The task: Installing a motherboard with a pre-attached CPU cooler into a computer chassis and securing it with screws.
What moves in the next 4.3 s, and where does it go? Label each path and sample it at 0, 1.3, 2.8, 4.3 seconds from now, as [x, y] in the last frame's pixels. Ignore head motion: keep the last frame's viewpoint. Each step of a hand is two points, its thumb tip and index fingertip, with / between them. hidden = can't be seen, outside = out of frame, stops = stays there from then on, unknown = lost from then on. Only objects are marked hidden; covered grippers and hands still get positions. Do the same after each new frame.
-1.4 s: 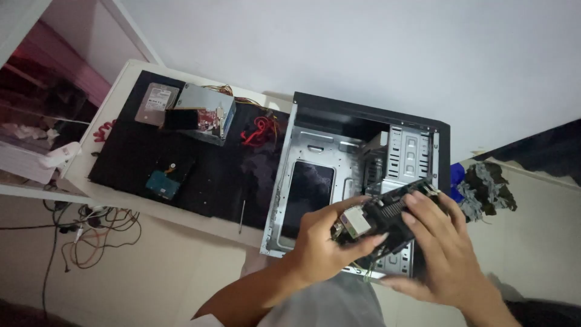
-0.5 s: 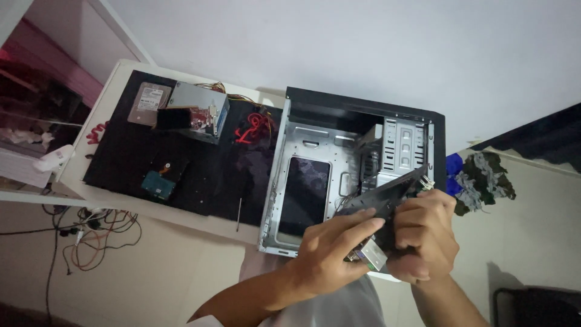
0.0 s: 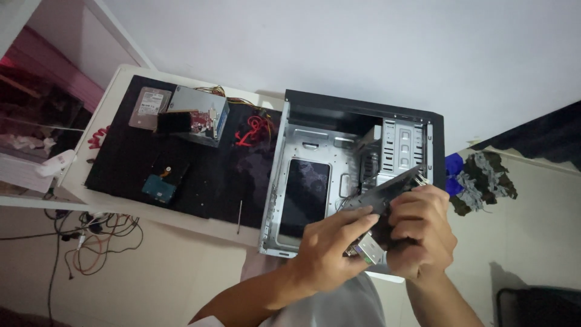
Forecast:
motherboard with CPU cooler: [381, 218] [372, 223] [366, 230] [374, 233]
left hand: [378, 244]/[372, 217] [377, 253]/[357, 237] [351, 241]/[349, 197] [347, 242]/[352, 200]
right hand: [416, 224]/[398, 240] [375, 264]/[372, 225] [386, 250]/[388, 233] [401, 259]/[403, 237]

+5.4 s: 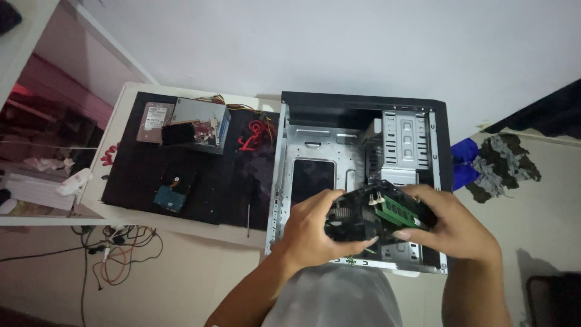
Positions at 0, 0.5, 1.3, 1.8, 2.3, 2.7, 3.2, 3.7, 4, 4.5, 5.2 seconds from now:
motherboard with CPU cooler: [374, 216] [361, 206] [361, 207] [361, 203] [362, 205] [361, 203] [361, 202] [360, 202] [361, 204] stops
left hand: [371, 239]/[348, 194] [372, 225]/[345, 190] [363, 217]/[348, 191] [358, 212]/[349, 187] [366, 218]/[354, 189] [363, 216]/[349, 187] [360, 211]/[351, 188] [365, 210]/[350, 187] [361, 214]/[352, 188] [362, 214]/[356, 190] [376, 228]/[353, 189]
right hand: [397, 234]/[393, 201] [366, 224]/[377, 207] [364, 214]/[366, 204] [361, 210]/[369, 199] [369, 213]/[370, 202] [362, 215]/[371, 199] [365, 209]/[370, 204] [367, 210]/[370, 193] [366, 211]/[369, 194] [366, 212]/[372, 195] [363, 233]/[385, 201]

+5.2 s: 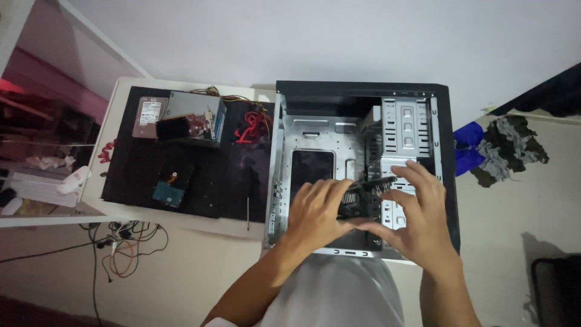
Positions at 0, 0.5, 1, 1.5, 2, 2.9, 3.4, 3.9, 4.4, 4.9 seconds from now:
motherboard with CPU cooler: [361, 198] [361, 204] [363, 210] [365, 216] [365, 216] [365, 219] [359, 211] [355, 207] [356, 204] [350, 207]
left hand: [374, 221]/[351, 182] [363, 218]/[354, 189] [372, 232]/[359, 198] [376, 238]/[360, 203] [375, 239]/[359, 203] [372, 243]/[358, 203] [356, 234]/[342, 187] [347, 219]/[332, 161] [325, 196]/[317, 165] [331, 189]/[322, 166]
right hand: [361, 227]/[383, 194] [355, 222]/[374, 206] [364, 243]/[378, 195] [365, 242]/[377, 209] [360, 239]/[380, 214] [358, 239]/[378, 210] [379, 232]/[382, 204] [375, 218]/[376, 202] [389, 205]/[387, 192] [378, 204]/[374, 198]

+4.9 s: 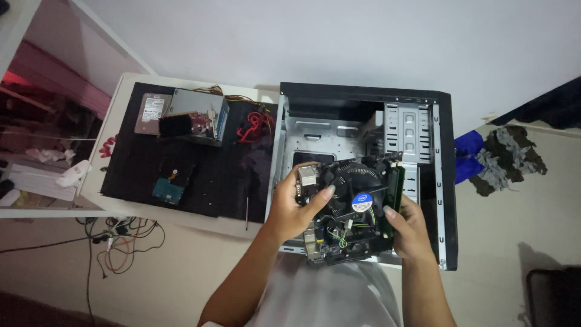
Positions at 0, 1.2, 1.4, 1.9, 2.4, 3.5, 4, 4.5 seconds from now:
motherboard with CPU cooler: [351, 209] [340, 215] [341, 214] [344, 209] [347, 205] [355, 225] [347, 209] [347, 207]
left hand: [333, 191]/[324, 167] [319, 176]/[324, 165] [320, 175]/[322, 167] [315, 179]/[289, 143] [305, 182]/[310, 183] [318, 192]/[328, 194] [311, 185]/[315, 184] [315, 193]/[316, 187]
right hand: [379, 207]/[375, 202] [367, 208]/[360, 200] [367, 209]/[360, 200] [374, 206]/[369, 197] [385, 202]/[376, 194] [390, 171]/[388, 176] [416, 180]/[414, 182] [388, 207]/[387, 209]

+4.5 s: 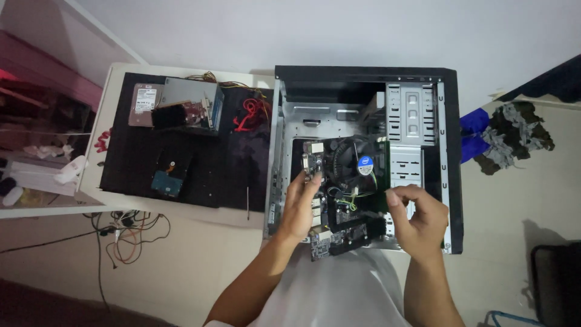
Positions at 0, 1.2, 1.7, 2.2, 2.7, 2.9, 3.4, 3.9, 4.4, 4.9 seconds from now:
left hand: [312, 181]/[314, 174] [324, 173]/[330, 177] [336, 175]/[333, 182] [328, 178]/[328, 178] [337, 178]/[334, 183] [325, 177]/[330, 184] [321, 175]/[317, 163] [331, 188]/[316, 171] [330, 187]/[321, 171] [327, 184]/[318, 171]
right hand: [388, 193]/[388, 196] [356, 202]/[358, 185] [352, 200]/[346, 190] [344, 202]/[346, 193] [343, 197]/[343, 187] [345, 201]/[345, 189] [352, 198]/[355, 187] [351, 198]/[348, 189] stops

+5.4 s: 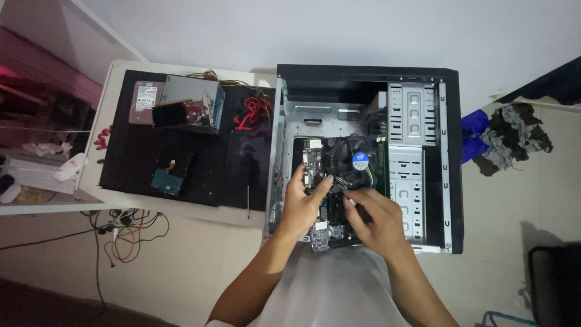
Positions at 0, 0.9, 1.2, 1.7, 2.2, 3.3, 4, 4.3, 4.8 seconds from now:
left hand: [325, 177]/[317, 166] [333, 178]/[322, 166] [332, 176]/[320, 165] [334, 176]/[324, 169] [341, 181]/[329, 167] [335, 176]/[325, 165] [335, 176]/[324, 165] [338, 177]/[318, 164] [337, 177]/[326, 167]
right hand: [346, 203]/[343, 194] [340, 203]/[343, 194] [340, 198]/[344, 194] [347, 196]/[354, 184] [348, 190]/[352, 186] [349, 197]/[349, 192] [345, 202]/[347, 199] [343, 200]/[344, 198] [346, 200]/[349, 187]

